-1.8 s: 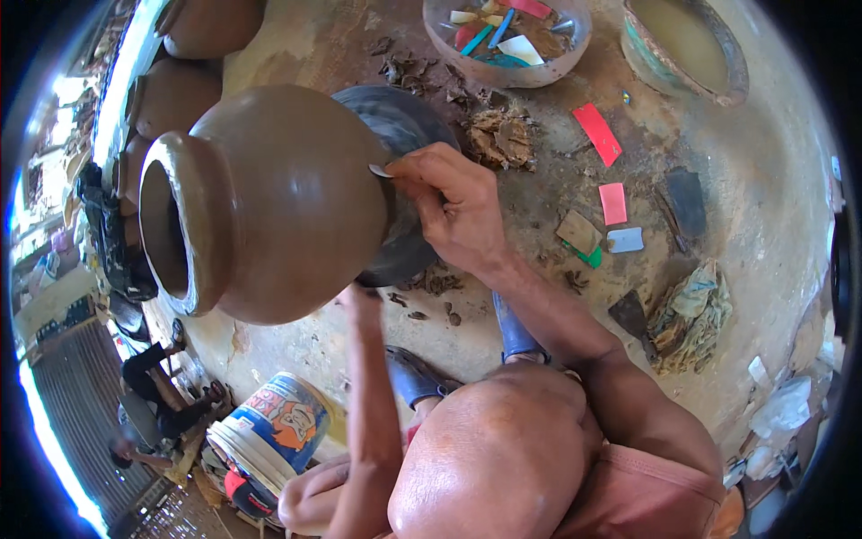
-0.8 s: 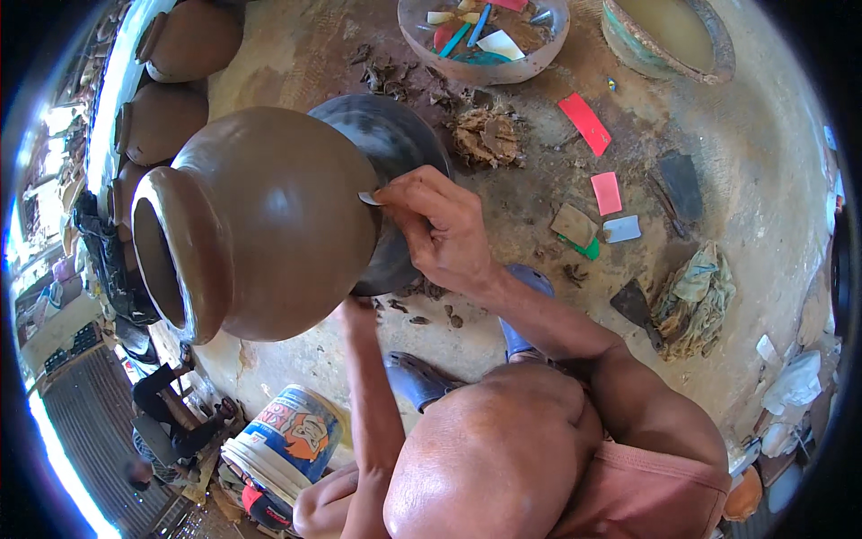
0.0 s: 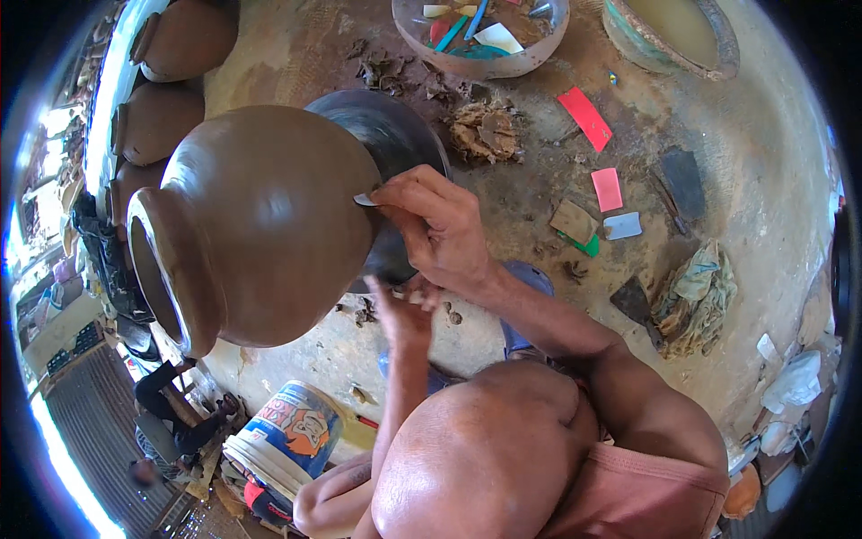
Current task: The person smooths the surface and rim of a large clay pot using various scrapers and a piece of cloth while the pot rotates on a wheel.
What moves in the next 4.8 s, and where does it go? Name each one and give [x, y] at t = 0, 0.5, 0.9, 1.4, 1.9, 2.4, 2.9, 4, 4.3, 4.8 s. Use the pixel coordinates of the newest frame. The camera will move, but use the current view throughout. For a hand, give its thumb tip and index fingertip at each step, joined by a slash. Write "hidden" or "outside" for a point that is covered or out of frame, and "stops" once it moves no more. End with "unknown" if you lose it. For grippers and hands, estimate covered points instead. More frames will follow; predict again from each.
large brown clay pot: [256, 229] [247, 231] [249, 236] [245, 236] [251, 230] [253, 226] [241, 237] [229, 251] [241, 240] [237, 246]
dark round pottery wheel: [372, 189] [366, 189] [367, 192] [367, 193] [375, 191] [378, 187] [364, 193] [352, 202] [367, 197] [362, 198]
light blue curved scraper: [365, 199] [363, 207] [366, 213] [351, 215] [349, 213] [351, 217] [341, 249] [334, 163] [340, 153] [317, 141]
left hand: [362, 278]/[388, 267] [364, 277]/[384, 266] [387, 276]/[406, 262] [382, 277]/[405, 263] [381, 270]/[404, 252] [381, 271]/[396, 246] [324, 271]/[335, 251] [328, 279]/[324, 265] [324, 271]/[327, 261] [305, 267]/[311, 252]
right hand: [389, 212]/[375, 201] [392, 218]/[374, 207] [397, 225]/[379, 214] [383, 226]/[363, 215] [380, 227]/[358, 216] [381, 230]/[362, 220] [379, 264]/[361, 255] [374, 172]/[363, 161] [367, 164]/[355, 154] [357, 147]/[345, 138]

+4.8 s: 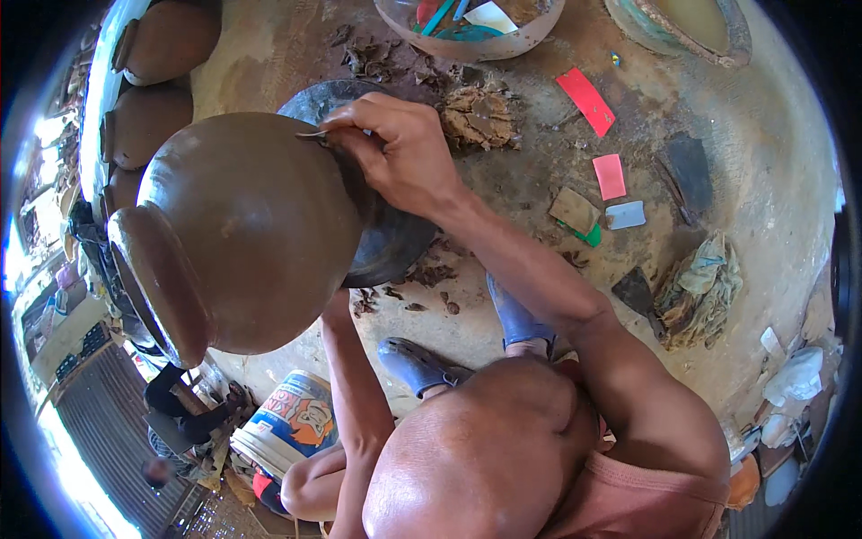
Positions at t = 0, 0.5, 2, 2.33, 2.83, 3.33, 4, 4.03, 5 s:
light blue curved scraper: [311, 133] [346, 170] [357, 183] [355, 188] [348, 193] [358, 196] [370, 179] stops
left hand: [307, 254]/[314, 238] [374, 264]/[400, 251] [382, 269]/[405, 255] [328, 265]/[328, 252] [321, 270]/[333, 252] [329, 271]/[336, 262] [368, 261]/[394, 252] [351, 261]/[377, 249] [329, 271]/[354, 256]
right hand: [353, 138]/[340, 129] [370, 179]/[358, 168] [383, 193]/[369, 183] [386, 197]/[370, 187] [380, 203]/[361, 193] [387, 209]/[369, 197] [399, 195]/[378, 184] stops

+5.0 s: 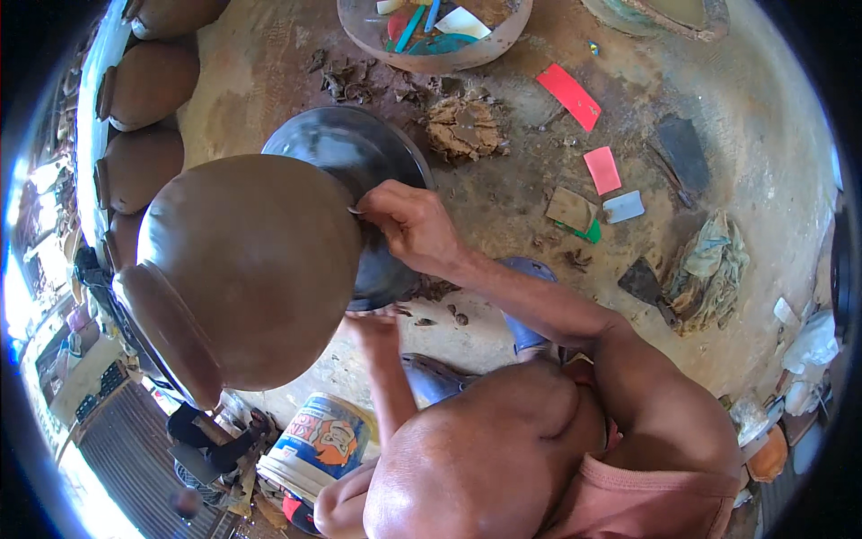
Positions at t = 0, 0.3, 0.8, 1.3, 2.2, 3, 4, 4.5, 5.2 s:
light blue curved scraper: [354, 209] [360, 206] [361, 200] [349, 211] [328, 168] [362, 249] [358, 207] [354, 220] [352, 220]
left hand: [332, 300]/[355, 281] [389, 282]/[419, 271] [385, 288]/[419, 275] [318, 288]/[331, 273] [303, 279]/[307, 261] [304, 285]/[311, 266] [321, 298]/[337, 280] [321, 302]/[339, 279] [366, 291]/[389, 273]
right hand: [387, 218]/[365, 210] [391, 218]/[373, 208] [387, 213]/[372, 202] [378, 220]/[365, 212] [353, 167]/[343, 160] [389, 251]/[375, 241] [384, 210]/[366, 207] [389, 219]/[368, 216] [387, 219]/[369, 215]

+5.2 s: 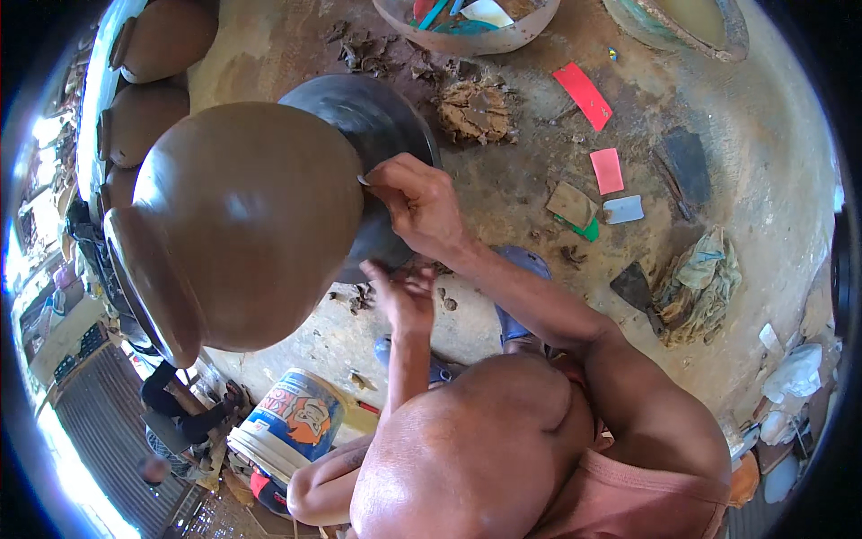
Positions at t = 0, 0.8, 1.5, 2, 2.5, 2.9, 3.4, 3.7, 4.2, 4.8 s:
large brown clay pot: [236, 229] [242, 224] [248, 215] [254, 213] [256, 216] [243, 219] [247, 218] [235, 229] [247, 213] [235, 227]
dark round pottery wheel: [364, 175] [373, 169] [378, 171] [385, 170] [383, 173] [376, 174] [381, 171] [367, 177] [376, 172] [367, 176]
light blue curved scraper: [365, 181] [370, 172] [370, 155] [374, 147] [370, 144] [363, 155] [369, 181] [361, 215] [351, 123] [364, 225]
left hand: [363, 260]/[389, 246] [314, 259]/[335, 242] [366, 256]/[391, 251] [357, 255]/[382, 249] [363, 256]/[393, 251] [311, 255]/[326, 245] [311, 247]/[323, 234] [339, 258]/[319, 239] [337, 254]/[329, 242] [331, 258]/[343, 236]
right hand: [399, 186]/[383, 178] [402, 186]/[387, 177] [394, 170]/[382, 160] [400, 166]/[384, 150] [398, 163]/[385, 150] [391, 177]/[382, 163] [394, 202]/[385, 190] [388, 228]/[376, 219] [377, 129]/[362, 119] [394, 230]/[377, 221]

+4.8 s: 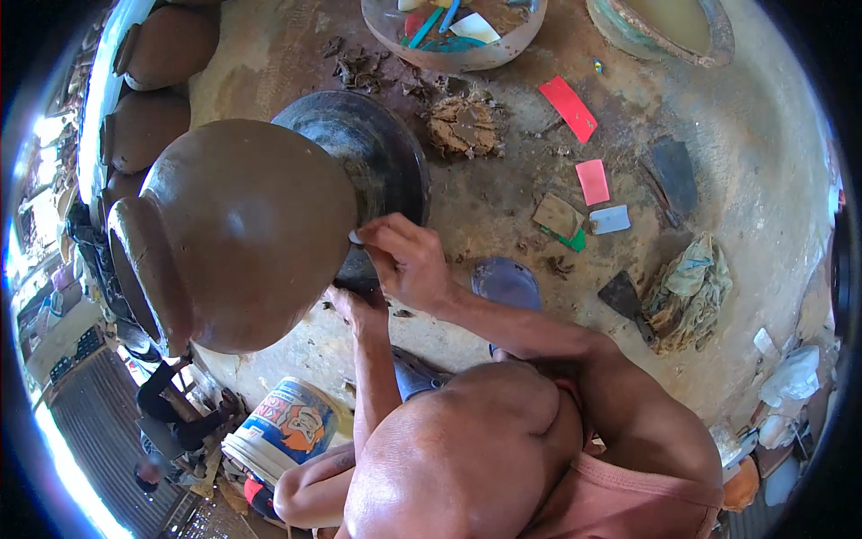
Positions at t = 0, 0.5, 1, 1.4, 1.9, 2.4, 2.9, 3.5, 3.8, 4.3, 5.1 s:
large brown clay pot: [233, 237] [249, 230] [260, 228] [231, 234] stops
dark round pottery wheel: [357, 191] [369, 185] [376, 182] [355, 205] stops
light blue curved scraper: [356, 237] [469, 117] [468, 106] [482, 110] [499, 114] [552, 152] [544, 152] stops
green plastic scraper: [572, 241] [572, 241] [572, 241] [572, 241] [572, 241] [572, 241] [572, 241] [572, 241] [572, 241] [578, 244] outside
light blue rectangular scraper: [609, 220] [609, 220] [609, 220] [609, 220] [609, 220] [609, 220] [609, 220] [636, 174] [629, 184] stops
left hand: [325, 269]/[337, 248] [333, 276]/[326, 262] [307, 310]/[303, 294] [304, 319]/[304, 311] [306, 341]/[303, 329] [326, 367]/[323, 351] [317, 316]/[319, 302] [337, 273]/[344, 260] [337, 279]/[341, 267] [358, 285]/[354, 271] [358, 297]/[352, 281]
right hand: [383, 243]/[368, 233] [488, 122]/[480, 105] [492, 113]/[494, 115] [496, 107]/[490, 102] [517, 113]/[511, 101] [575, 141]/[563, 128] [630, 238]/[615, 215] [642, 207]/[639, 182] [602, 231]/[604, 213] [588, 246]/[601, 225] outside

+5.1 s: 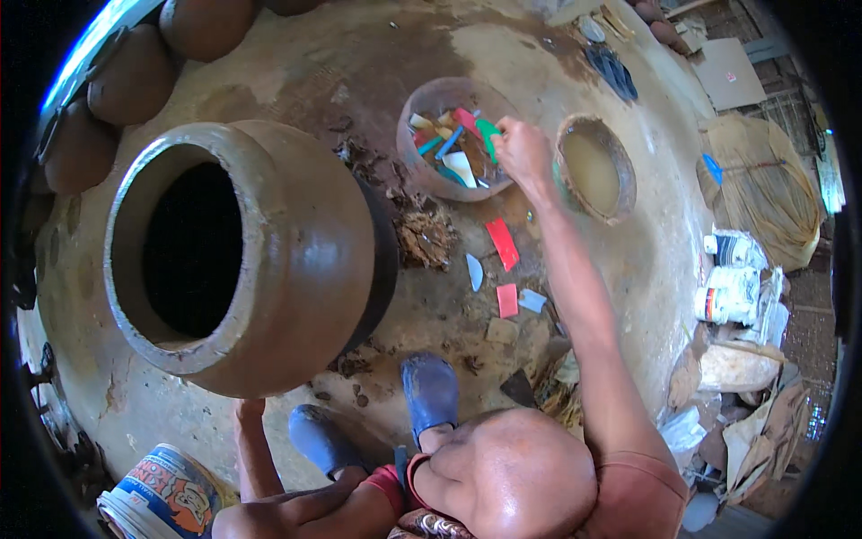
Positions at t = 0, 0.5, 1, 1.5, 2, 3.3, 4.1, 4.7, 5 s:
large brown clay pot: [240, 259] [240, 259] [277, 235] [281, 232] [251, 257] [265, 243] [253, 250] [269, 242] [263, 241]
dark round pottery wheel: [372, 267] [342, 261] [315, 255] [325, 245] [321, 247] [320, 247] [318, 250] [324, 249] [315, 251]
green plastic scraper: [488, 136] [492, 119] [74, 247] [162, 232] [185, 256] hidden hidden hidden hidden
left hand: [260, 375]/[252, 358] [253, 348]/[256, 335] [229, 245]/[236, 241] [230, 245]/[241, 252] [251, 311]/[252, 307] [304, 337]/[321, 335] [279, 326]/[297, 328] [308, 334]/[318, 331] [314, 337]/[333, 343]
right hand: [502, 140]/[502, 135] [502, 125]/[504, 118] [218, 164]/[165, 163] [284, 178]/[281, 157] [266, 180]/[272, 168] [262, 229]/[265, 203] [249, 244]/[260, 226] [254, 250]/[269, 236] [249, 259]/[262, 239]

